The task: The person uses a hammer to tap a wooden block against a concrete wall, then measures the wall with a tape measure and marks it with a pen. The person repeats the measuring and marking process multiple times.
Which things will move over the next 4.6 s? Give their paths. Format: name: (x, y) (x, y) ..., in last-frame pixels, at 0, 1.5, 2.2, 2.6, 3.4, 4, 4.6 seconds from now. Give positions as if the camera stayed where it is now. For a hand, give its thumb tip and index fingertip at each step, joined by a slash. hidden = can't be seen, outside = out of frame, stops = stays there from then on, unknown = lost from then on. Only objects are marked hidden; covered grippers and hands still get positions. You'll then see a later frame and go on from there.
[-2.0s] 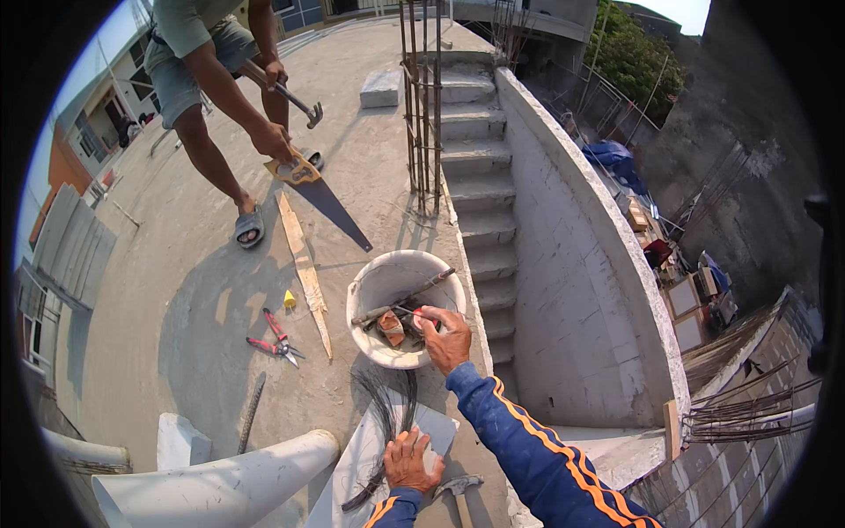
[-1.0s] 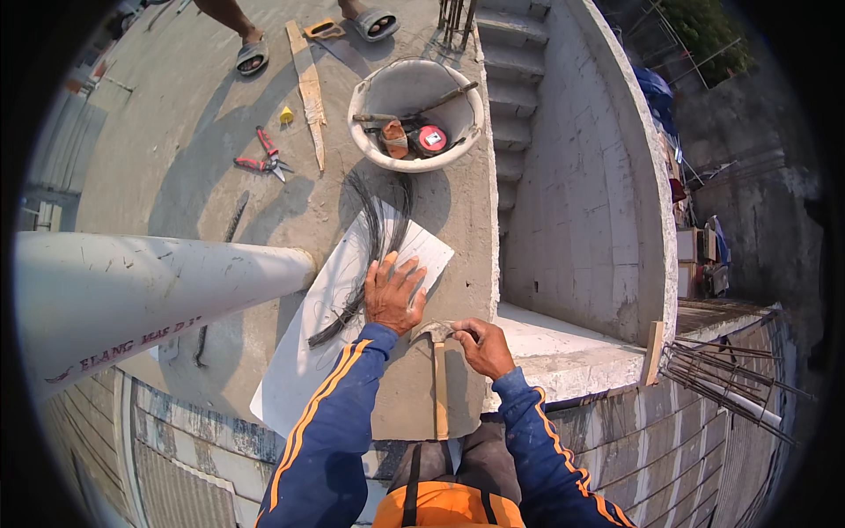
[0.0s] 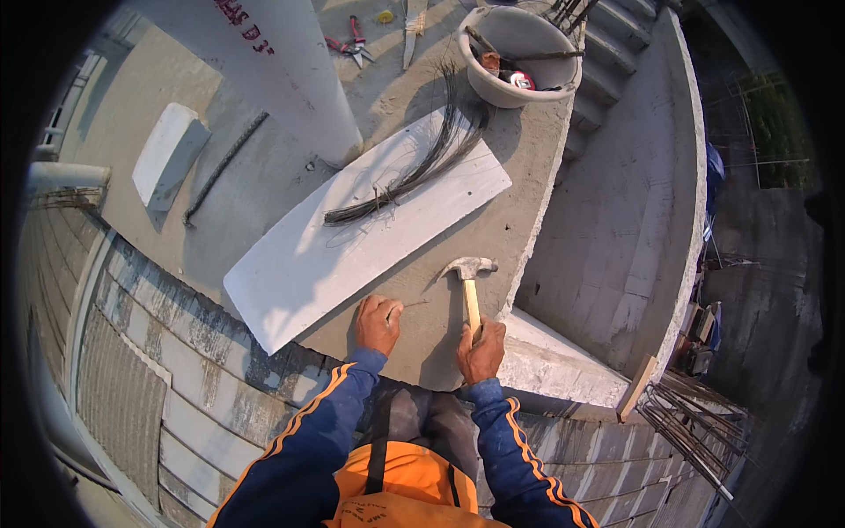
claw hammer with light wooden handle: (471, 297) (446, 330) (448, 327) (443, 326) (555, 426) (604, 451) (645, 430)
thin metal nail: (412, 305) (413, 302) (415, 299) (412, 302) (491, 329) (634, 388) (623, 389)
left hand: (399, 309)/(397, 305) (402, 307)/(399, 305) (401, 305)/(400, 302) (401, 308)/(400, 306) (484, 340)/(485, 329) (636, 394)/(634, 389) (622, 391)/(623, 389)
right hand: (464, 329)/(479, 316) (450, 356)/(461, 351) (450, 353)/(462, 349) (450, 353)/(464, 352) (530, 434)/(530, 435) (580, 457)/(572, 461) (623, 439)/(619, 440)

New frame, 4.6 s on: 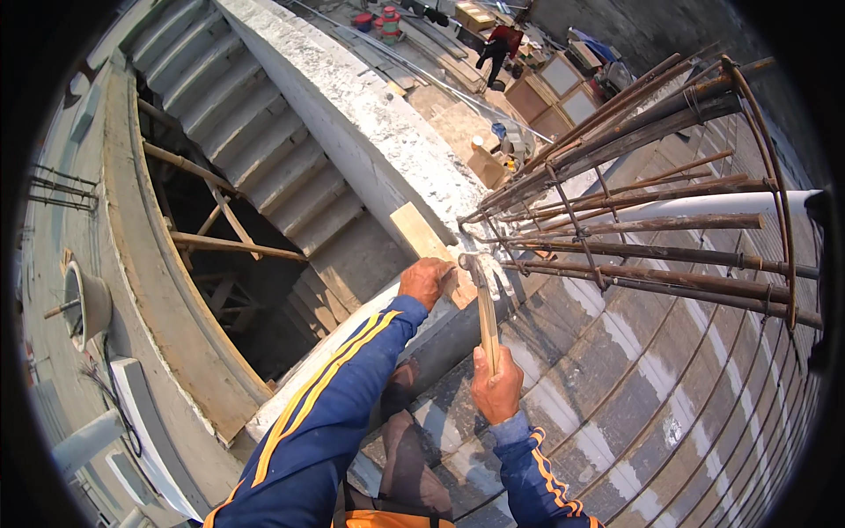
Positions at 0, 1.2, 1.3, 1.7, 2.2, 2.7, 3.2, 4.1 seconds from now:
claw hammer with light wooden handle: (486, 310) (478, 299) (485, 288) (475, 304) (485, 300) (491, 290) (501, 283) (509, 276)
left hand: (449, 274)/(450, 269) (423, 236)/(411, 242) (425, 238)/(415, 242) (424, 237)/(412, 238) (425, 239)/(413, 243) (426, 243)/(411, 244) (429, 246)/(416, 246) (425, 238)/(412, 239)
right hand: (478, 351)/(485, 350) (473, 336)/(485, 340) (480, 334)/(492, 339) (475, 343)/(486, 344) (481, 335)/(491, 338) (482, 333)/(495, 338) (493, 336)/(505, 335) (501, 326)/(510, 330)

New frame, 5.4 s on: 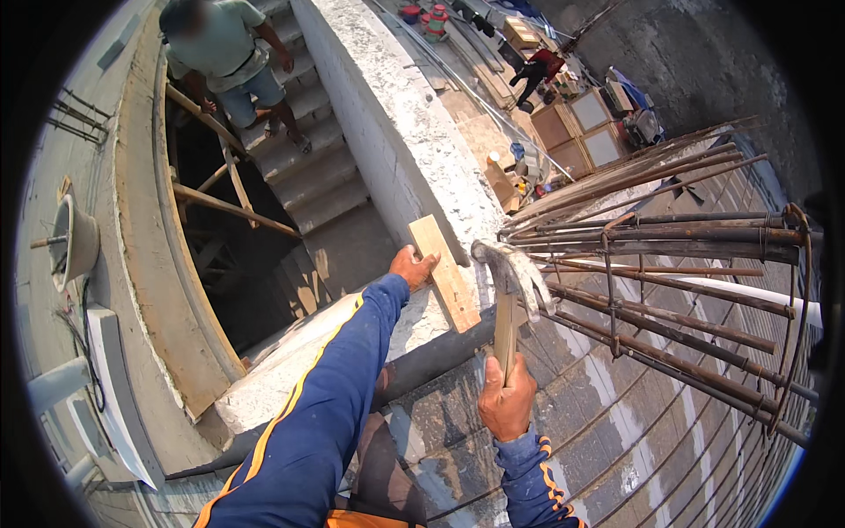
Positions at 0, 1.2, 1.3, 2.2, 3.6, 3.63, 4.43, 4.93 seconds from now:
claw hammer with light wooden handle: (507, 306) (496, 315) (576, 360) (555, 395) (493, 314) (504, 320) (477, 327) (470, 410)
right hand: (488, 364)/(498, 367) (480, 371)/(492, 374) (500, 385)/(503, 383) (498, 378)/(495, 375) (477, 363)/(484, 369) (477, 363)/(485, 369) (470, 368)/(478, 378) (458, 441)/(461, 448)

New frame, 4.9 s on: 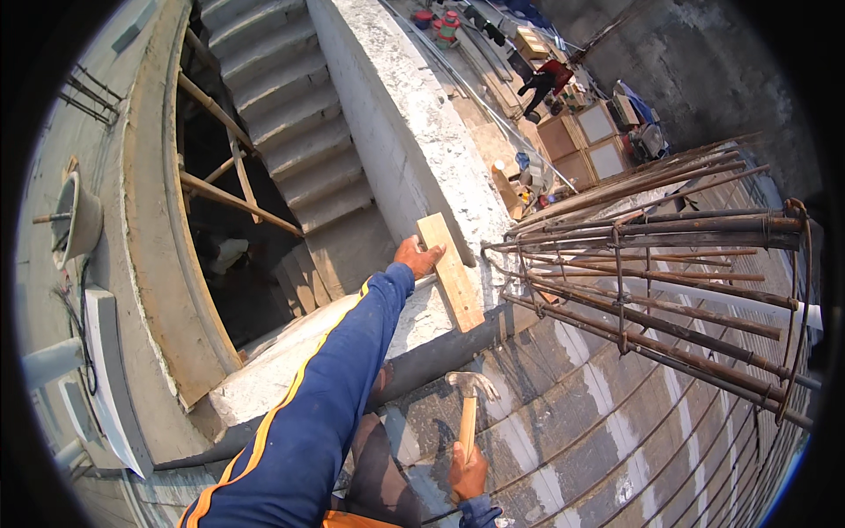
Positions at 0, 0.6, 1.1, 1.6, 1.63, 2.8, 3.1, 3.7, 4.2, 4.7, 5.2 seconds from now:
claw hammer with light wooden handle: (469, 412) (516, 344) (531, 329) (501, 328) (479, 326) (471, 418) (469, 409) (218, 426) (167, 382) (157, 406) (157, 406)
left hand: (440, 248)/(428, 242) (450, 261)/(430, 248) (447, 262)/(430, 249) (446, 265)/(427, 252) (446, 264)/(427, 252) (452, 284)/(469, 276) (452, 324)/(475, 297) (221, 445)/(217, 435) (115, 402)/(106, 396) (125, 392)/(111, 386) (128, 395)/(112, 388)
right hand: (456, 443)/(458, 450) (487, 393)/(490, 400) (492, 374)/(498, 372) (477, 360)/(484, 365) (474, 360)/(482, 366) (454, 450)/(456, 454) (454, 445)/(460, 449) (257, 449)/(255, 436) (194, 421)/(190, 401) (78, 291)/(79, 271) (60, 295)/(56, 287)

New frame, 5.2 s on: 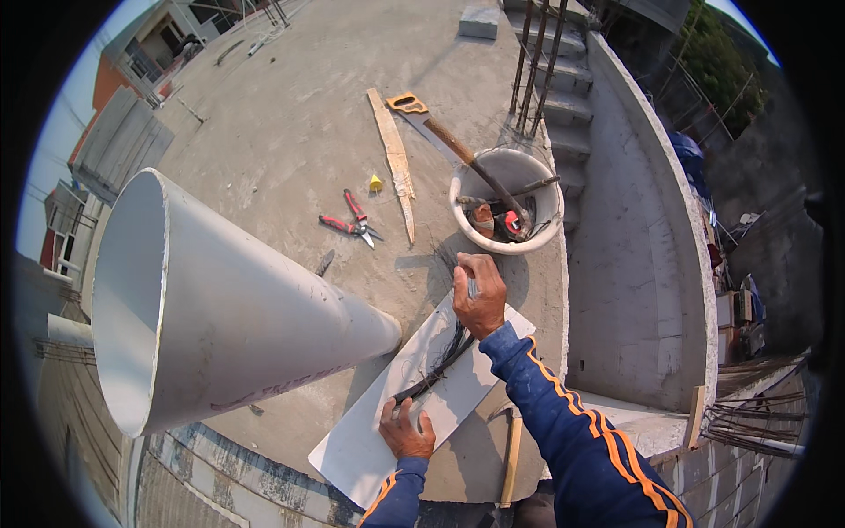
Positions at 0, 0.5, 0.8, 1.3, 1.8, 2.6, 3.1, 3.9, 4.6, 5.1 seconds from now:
long tapered wooden stick wound with string: (395, 158) (394, 150) (387, 169) (471, 298) (372, 157) hidden outside (772, 289) (777, 200) (728, 171)
yellow plumb bob on string: (375, 183) (375, 183) (375, 183) hidden hidden (636, 429) (669, 464) (731, 506) hidden (722, 523)
left hand: (421, 416)/(407, 401) (423, 420)/(407, 403) (422, 417)/(408, 400) (429, 420)/(427, 405) (431, 180)/(429, 181) unknown
right hand: (456, 267)/(459, 253) (402, 228)/(414, 220) (398, 227)/(393, 237) (514, 419)/(518, 399) (498, 437)/(497, 396) (762, 463)/(731, 484) unknown

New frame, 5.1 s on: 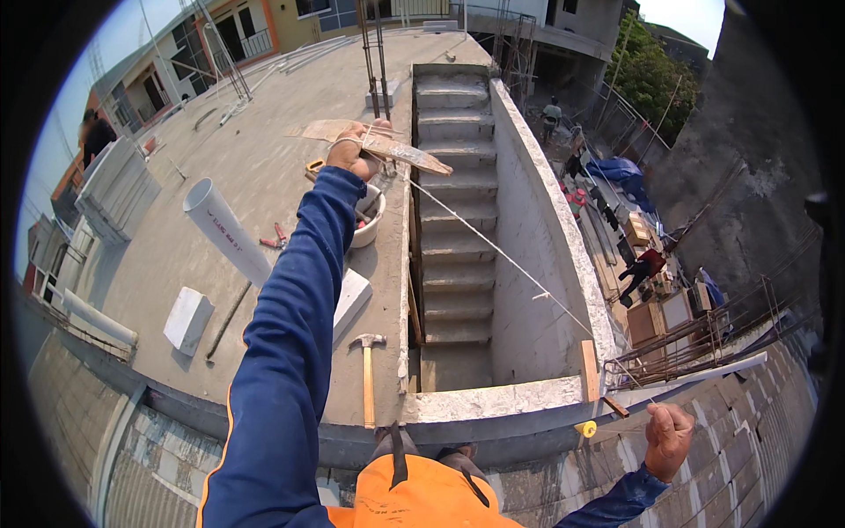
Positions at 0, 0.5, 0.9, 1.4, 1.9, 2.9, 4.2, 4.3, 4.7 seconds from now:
long tapered wooden stick wound with string: (374, 144) (340, 183) (299, 208) (302, 254) (310, 265) stops
yellow plumb bob on string: (588, 429) (622, 447) (620, 451) (575, 491) (549, 392) (640, 342) (582, 334) (580, 333) (572, 344)
left hand: (360, 122)/(369, 124) (341, 161)/(350, 172) (301, 191)/(304, 202) (312, 247)/(306, 252) (381, 438)/(385, 424) (621, 344)/(609, 300) (584, 335)/(584, 341) (581, 343)/(580, 349) (579, 365)/(577, 370)
right hand: (664, 409)/(653, 409) (722, 425)/(719, 412) (721, 432)/(718, 426) (694, 451)/(687, 450) (609, 399)/(598, 404) (637, 318)/(626, 317) (597, 367)/(592, 369) (601, 370)/(598, 370) (605, 366)/(603, 367)

